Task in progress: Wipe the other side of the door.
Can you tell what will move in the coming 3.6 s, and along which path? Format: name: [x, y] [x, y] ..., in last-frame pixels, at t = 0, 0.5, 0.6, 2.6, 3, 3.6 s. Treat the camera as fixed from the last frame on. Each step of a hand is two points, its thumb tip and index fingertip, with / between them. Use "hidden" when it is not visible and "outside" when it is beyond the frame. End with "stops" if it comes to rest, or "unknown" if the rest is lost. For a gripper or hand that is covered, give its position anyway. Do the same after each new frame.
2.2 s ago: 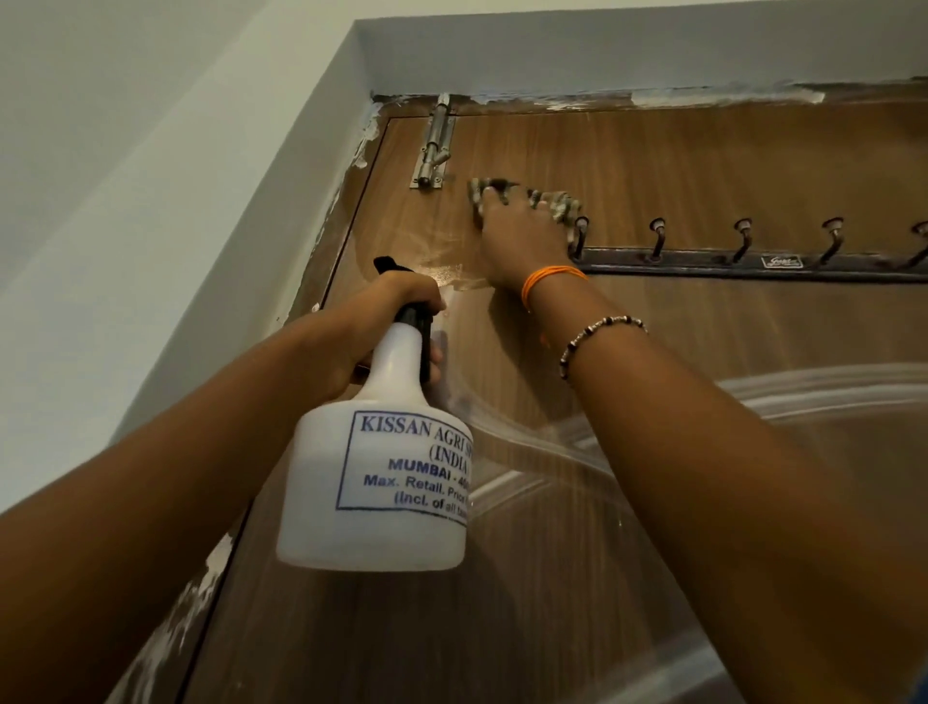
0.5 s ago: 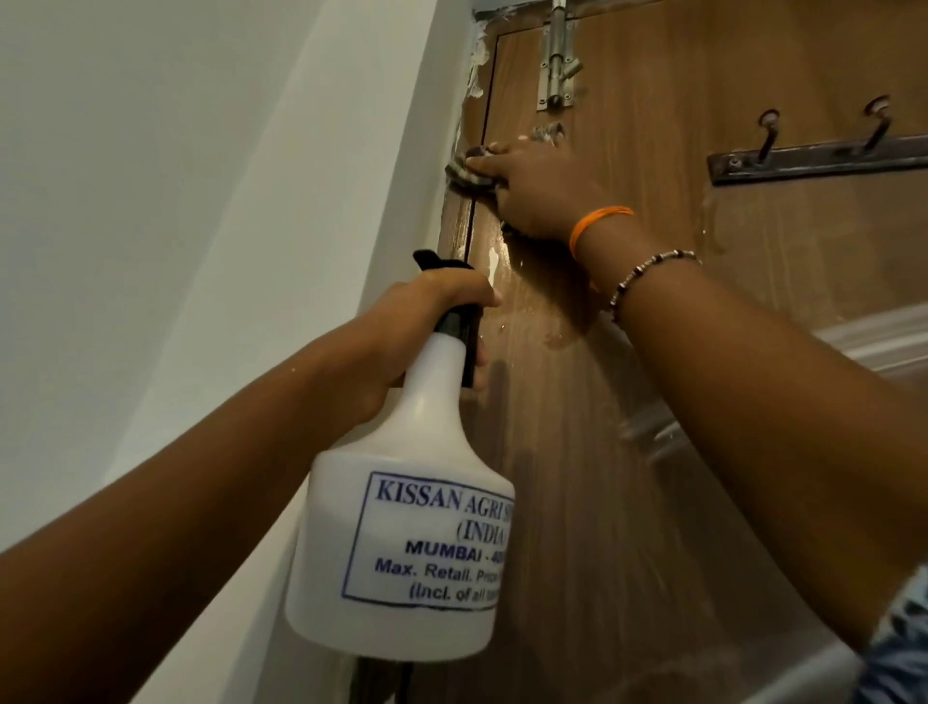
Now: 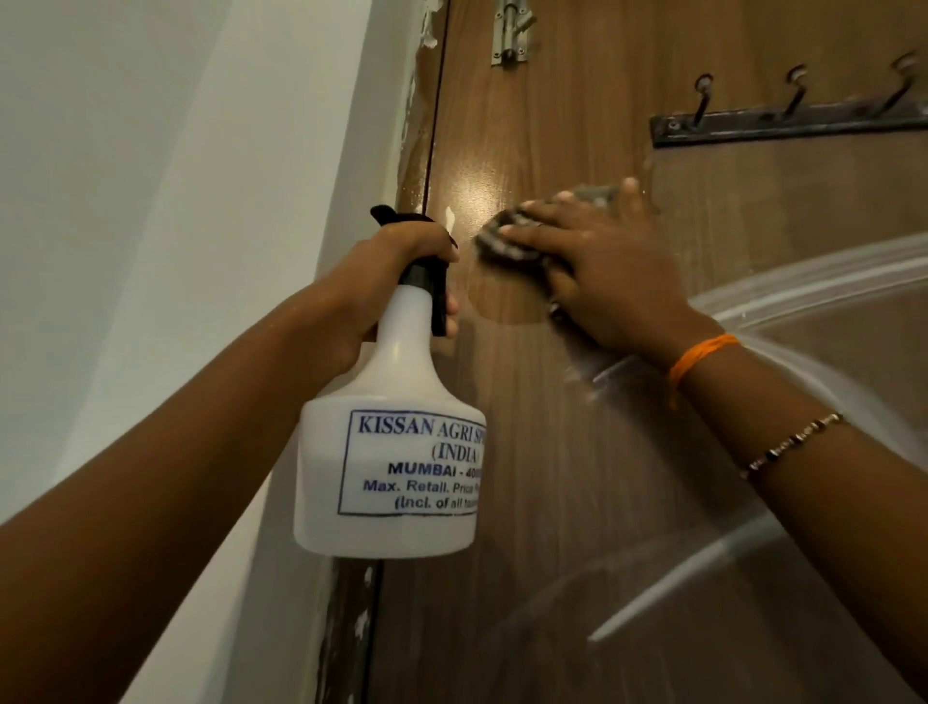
white spray bottle with black trigger: [396, 421] [471, 408] [505, 410] hidden [777, 459] [865, 452]
checkered cleaning cloth: [536, 235] [587, 181] [615, 176] hidden outside outside
left hand: [455, 257]/[457, 275] [533, 241]/[539, 262] [564, 246]/[573, 264] unknown
right hand: [547, 262]/[507, 227] [569, 217]/[530, 170] [611, 207]/[567, 161] unknown

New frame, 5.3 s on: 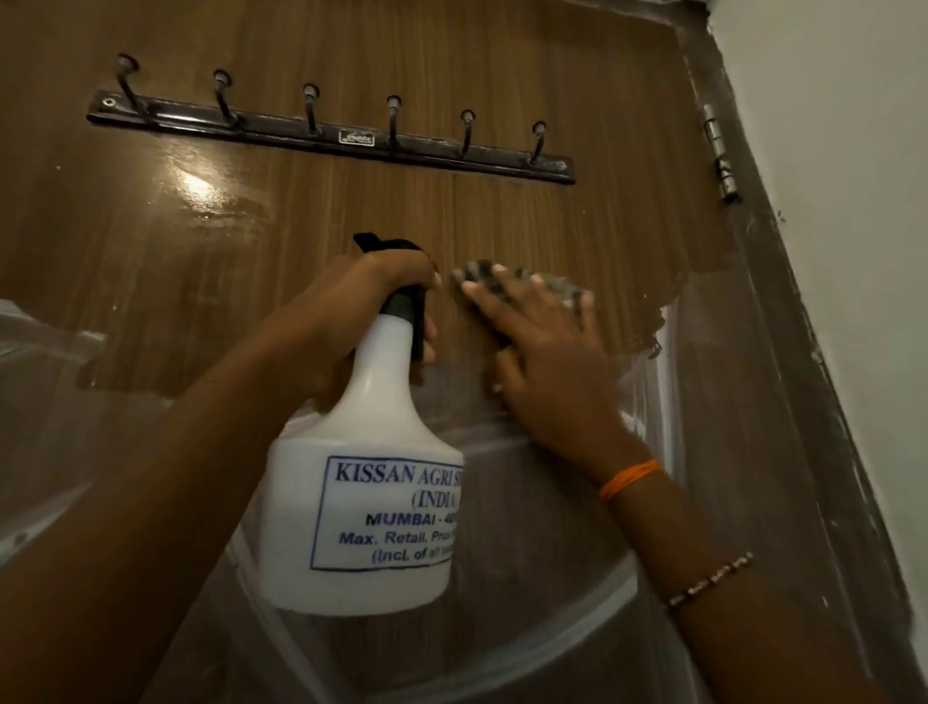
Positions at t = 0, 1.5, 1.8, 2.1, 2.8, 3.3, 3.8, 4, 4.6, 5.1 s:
white spray bottle with black trigger: [368, 462] [460, 483] [549, 478] [585, 489] [594, 508] [607, 614] [566, 624] [556, 639] [408, 648] outside
checkered cleaning cloth: [515, 295] [557, 314] [637, 278] [698, 229] [724, 337] [743, 399] [641, 423] [680, 435] [545, 367] [608, 442]
left hand: [441, 281]/[442, 307] [507, 292]/[513, 320] [605, 301]/[602, 331] [644, 318]/[633, 337] [649, 339]/[638, 357] [661, 398]/[657, 422] [593, 412]/[603, 440] [593, 420]/[599, 449] [482, 404]/[469, 434] [390, 435]/[386, 478]
right hand: [506, 345]/[472, 275] [536, 347]/[522, 282] [644, 303]/[621, 247] [711, 242]/[688, 194] [730, 357]/[705, 304] [751, 424]/[730, 359] [634, 471]/[612, 388] [682, 476]/[680, 395] [522, 406]/[535, 329] [569, 481]/[611, 408]

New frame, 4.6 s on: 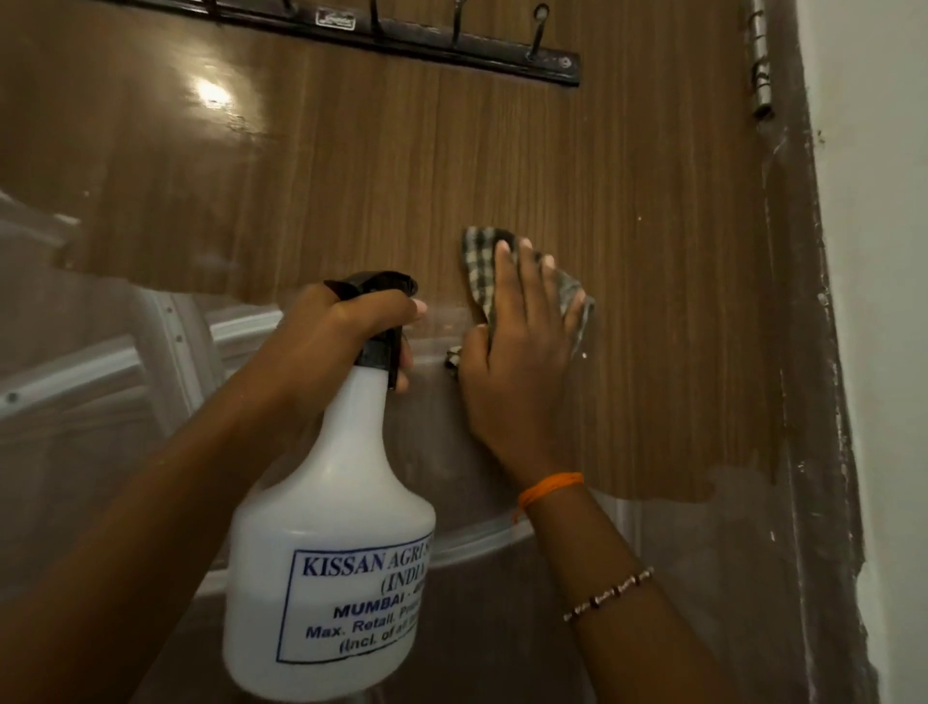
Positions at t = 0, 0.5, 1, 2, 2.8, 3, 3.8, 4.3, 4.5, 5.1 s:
white spray bottle with black trigger: [339, 520] [215, 560] [133, 568] outside outside outside outside outside outside outside
checkered cleaning cloth: [515, 283] [568, 363] [332, 317] [277, 325] [242, 299] [285, 299] [79, 193] outside outside outside
left hand: [433, 309]/[420, 339] [338, 331]/[330, 370] [251, 337]/[253, 375] outside outside outside outside outside outside outside
right hand: [485, 321]/[509, 245] [523, 396]/[580, 331] [324, 365]/[319, 276] [265, 377]/[290, 286] [212, 342]/[239, 262] [240, 339]/[272, 257] [52, 225]/[80, 142] outside outside outside

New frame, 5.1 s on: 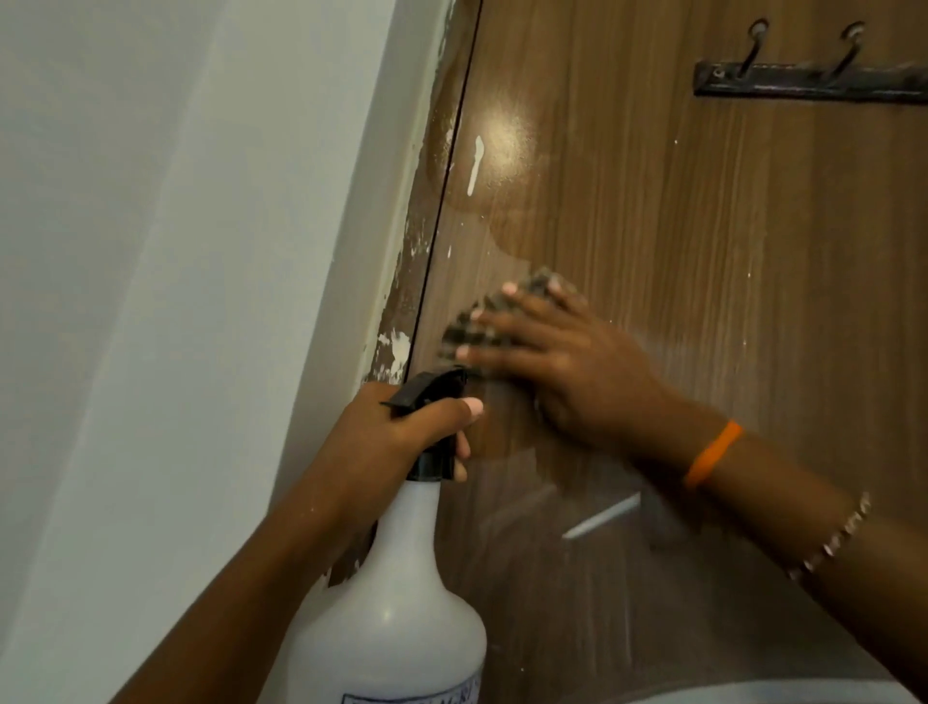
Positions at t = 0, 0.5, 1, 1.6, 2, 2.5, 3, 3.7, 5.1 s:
white spray bottle with black trigger: [396, 592] [351, 600] [334, 652] outside outside outside outside outside outside
checkered cleaning cloth: [505, 327] [478, 262] [477, 250] [446, 439] [502, 494] [601, 393] [640, 578] outside outside
left hand: [481, 402]/[478, 433] [443, 419]/[432, 459] [452, 454]/[429, 493] [419, 508]/[410, 548] [460, 512]/[451, 564] [516, 543]/[511, 590] [619, 612]/[598, 638] [704, 611]/[695, 661] outside
right hand: [516, 362]/[462, 340] [483, 303]/[437, 267] [480, 286]/[436, 246] [439, 510]/[399, 473] [490, 566]/[444, 522] [624, 441]/[576, 381] [617, 635]/[579, 587] outside outside

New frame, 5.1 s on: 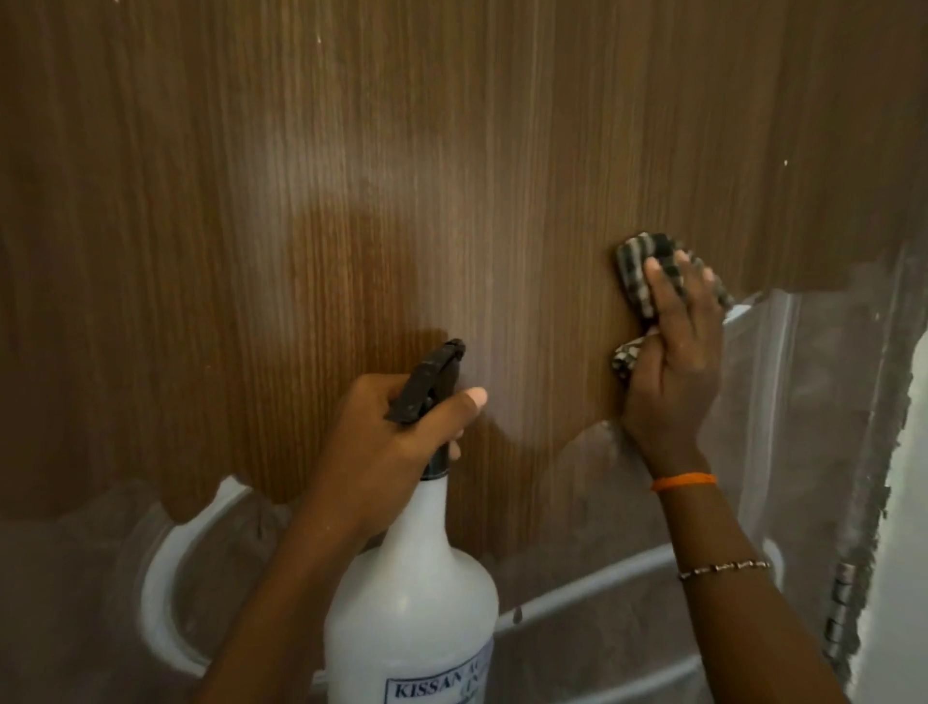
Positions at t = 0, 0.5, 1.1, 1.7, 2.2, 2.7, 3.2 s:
white spray bottle with black trigger: [415, 569] [472, 568] [466, 580] [578, 600] [706, 537] [739, 515] [773, 505]
checkered cleaning cloth: [663, 286] [580, 353] [553, 416] [740, 401] [751, 409] [735, 344] [852, 307]
left hand: [475, 399]/[461, 436] [517, 423]/[507, 455] [534, 416]/[523, 450] [645, 431]/[617, 467] [761, 403]/[718, 434] [765, 392]/[715, 426] [780, 393]/[739, 421]
right hand: [661, 331]/[660, 262] [589, 392]/[574, 335] [520, 464]/[512, 401] [733, 441]/[761, 380] [745, 450]/[755, 388] [721, 390]/[726, 324] [823, 341]/[856, 283]

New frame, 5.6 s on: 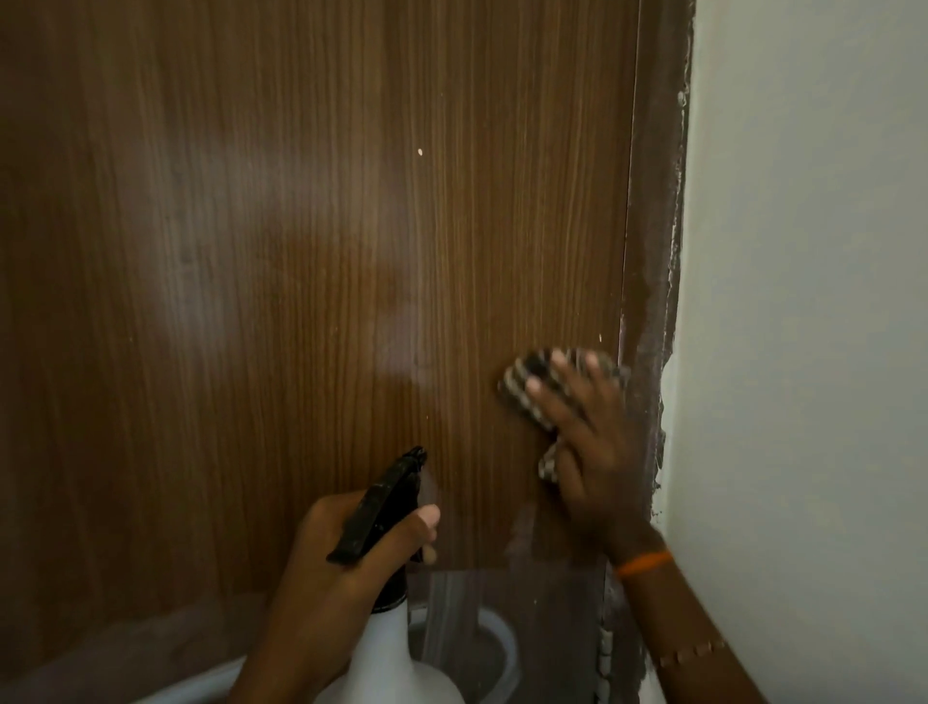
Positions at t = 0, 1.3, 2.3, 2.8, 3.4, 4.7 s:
white spray bottle with black trigger: [384, 617] outside outside outside outside outside
checkered cleaning cloth: [558, 389] [357, 545] [339, 521] [128, 414] [40, 541] outside
left hand: [447, 527]/[437, 528] [221, 627]/[241, 630] outside/[14, 703] outside outside outside
right hand: [559, 428]/[544, 364] [346, 594]/[325, 524] [320, 570]/[332, 493] [119, 486]/[93, 388] [70, 577]/outside outside

